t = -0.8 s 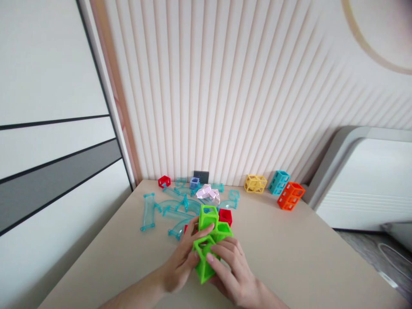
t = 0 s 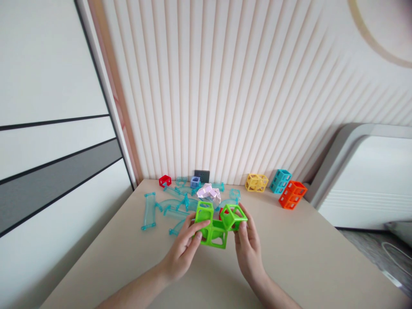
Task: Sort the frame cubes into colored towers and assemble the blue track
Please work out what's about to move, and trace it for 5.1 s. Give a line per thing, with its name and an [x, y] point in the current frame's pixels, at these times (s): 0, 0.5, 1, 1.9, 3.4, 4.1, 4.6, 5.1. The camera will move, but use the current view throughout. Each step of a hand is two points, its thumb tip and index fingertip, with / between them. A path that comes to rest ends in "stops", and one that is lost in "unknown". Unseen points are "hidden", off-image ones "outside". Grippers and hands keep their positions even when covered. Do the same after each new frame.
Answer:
green frame cube: [234, 217] [232, 218] [229, 218] [231, 221] [212, 227] [215, 237] [215, 215] [228, 209]
green block of joined frame cubes: [210, 228] [209, 230] [206, 229] [207, 231] [196, 235] [196, 242] [203, 226] [216, 221]
left hand: [201, 233]/[210, 224] [199, 231]/[206, 219] [206, 239]/[206, 220] [207, 245]/[208, 222] [203, 242]/[190, 210] [201, 255]/[188, 215] [215, 233]/[201, 208] [228, 232]/[210, 201]
right hand: [241, 222]/[239, 205] [233, 224]/[235, 215] [235, 226]/[231, 213] [233, 232]/[232, 210] [218, 243]/[219, 219] [220, 256]/[225, 227] [206, 249]/[232, 216] [214, 235]/[242, 209]

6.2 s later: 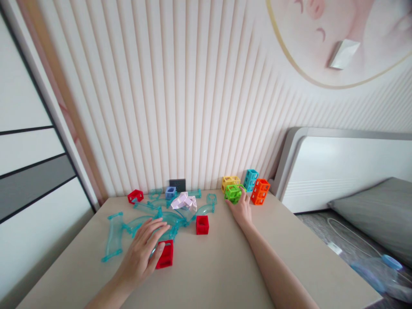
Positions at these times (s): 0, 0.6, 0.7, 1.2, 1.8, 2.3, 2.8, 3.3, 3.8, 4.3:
left hand: [161, 242]/[169, 228] [160, 240]/[167, 226] [159, 239]/[167, 226] [162, 241]/[169, 228] [165, 246]/[173, 232] [171, 261]/[176, 241] [169, 262]/[177, 235] stops
right hand: [228, 199]/[240, 188] [229, 199]/[242, 187] [231, 197]/[243, 186] [257, 198]/[271, 198] [257, 199]/[263, 197] [256, 200]/[266, 198] [233, 202]/[229, 197] [204, 228]/[200, 220] [204, 228]/[202, 227] [204, 228]/[202, 227]

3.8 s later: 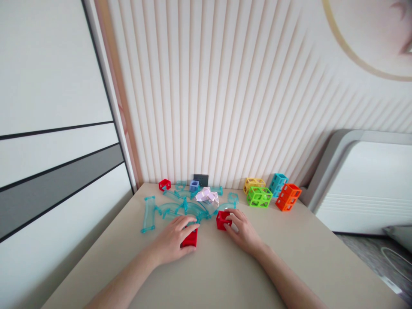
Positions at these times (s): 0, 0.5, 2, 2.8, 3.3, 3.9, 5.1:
red frame cube: [190, 238] [190, 238] [193, 229] [199, 243] [196, 235] [199, 225] [198, 234]
red frame cube: [223, 220] [223, 221] [226, 215] [214, 229] [212, 228] [214, 227] [215, 233]
left hand: [192, 247]/[200, 227] [191, 247]/[200, 226] [195, 228]/[194, 215] [204, 240]/[211, 229] [200, 236]/[206, 222] [196, 230]/[197, 212] [204, 244]/[210, 237]
right hand: [226, 224]/[225, 223] [226, 224]/[224, 223] [230, 218]/[228, 218] [223, 235]/[219, 233] [220, 238]/[215, 232] [219, 234]/[208, 228] [215, 244]/[207, 241]

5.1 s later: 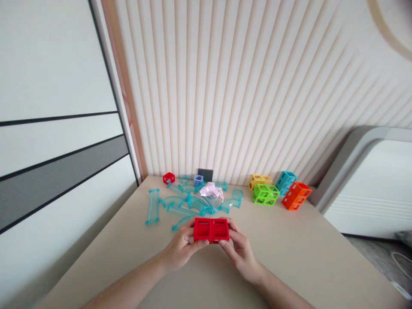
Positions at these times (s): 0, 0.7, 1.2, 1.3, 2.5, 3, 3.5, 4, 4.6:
red frame cube: [203, 230] [203, 231] [203, 235] [204, 237] [211, 228] [201, 245] stops
red frame cube: [220, 230] [221, 233] [221, 237] [223, 239] [228, 234] [219, 249] stops
left hand: [209, 240]/[215, 233] [208, 241]/[216, 236] [208, 247]/[217, 238] [208, 247]/[217, 239] [167, 180]/[174, 176] [169, 184]/[170, 181] [169, 184]/[168, 182] [169, 182]/[169, 182] [166, 179]/[167, 176]
right hand: [220, 241]/[212, 237] [220, 245]/[211, 241] [221, 254]/[211, 244] [222, 255]/[211, 248] [221, 244]/[212, 237] [216, 260]/[205, 251] [215, 262]/[204, 252] stops

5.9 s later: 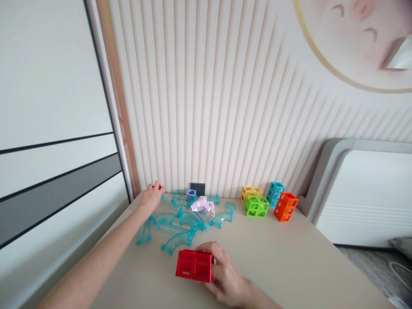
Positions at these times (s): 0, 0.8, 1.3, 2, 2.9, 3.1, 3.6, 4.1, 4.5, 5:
red frame cube: [186, 264] [197, 241] [211, 226] [212, 226] [206, 235] [207, 234] [204, 238] [206, 242] [207, 242] [206, 236]
red frame cube: [203, 266] [213, 245] [226, 233] [227, 232] [220, 238] [221, 237] [218, 239] [223, 243] [224, 248] [222, 239]
red frame cube: [158, 186] [171, 206] [185, 226] [185, 227] [190, 233] [191, 232] [188, 235] [189, 239] [192, 236] [191, 232]
left hand: [158, 192]/[163, 191] [173, 204]/[170, 195] [188, 229]/[184, 220] [191, 231]/[182, 220] [193, 233]/[193, 222] [191, 232]/[186, 215] [197, 241]/[186, 212] [197, 254]/[188, 214] [193, 242]/[185, 210] [193, 241]/[186, 213]
right hand: [201, 282]/[192, 269] [206, 253]/[200, 246] [219, 234]/[214, 226] [220, 233]/[215, 226] [215, 241]/[208, 238] [216, 237]/[209, 235] [213, 245]/[206, 239] [213, 256]/[207, 248] [215, 253]/[219, 222] [216, 252]/[208, 235]

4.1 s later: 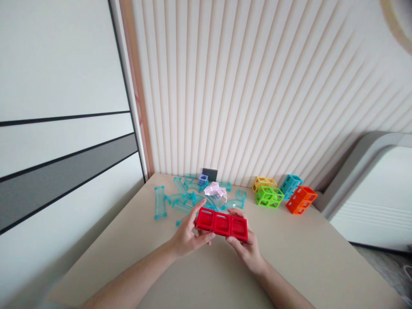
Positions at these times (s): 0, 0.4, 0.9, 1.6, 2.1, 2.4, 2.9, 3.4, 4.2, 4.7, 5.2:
left hand: [214, 234]/[204, 197] [210, 223]/[201, 193] [209, 222]/[201, 195] [209, 222]/[202, 194] [211, 230]/[206, 200] [213, 232]/[211, 208] [212, 233]/[211, 207] [212, 236]/[209, 205] [212, 240]/[212, 209] [212, 238]/[213, 212] [212, 240]/[213, 213]
right hand: [229, 237]/[223, 229] [229, 235]/[235, 208] [233, 234]/[224, 219] [229, 232]/[221, 219] [227, 233]/[220, 223] [226, 235]/[220, 225] [227, 236]/[219, 227] [227, 239]/[220, 235] [227, 244]/[221, 239] [226, 242]/[220, 236] [226, 244]/[221, 235]

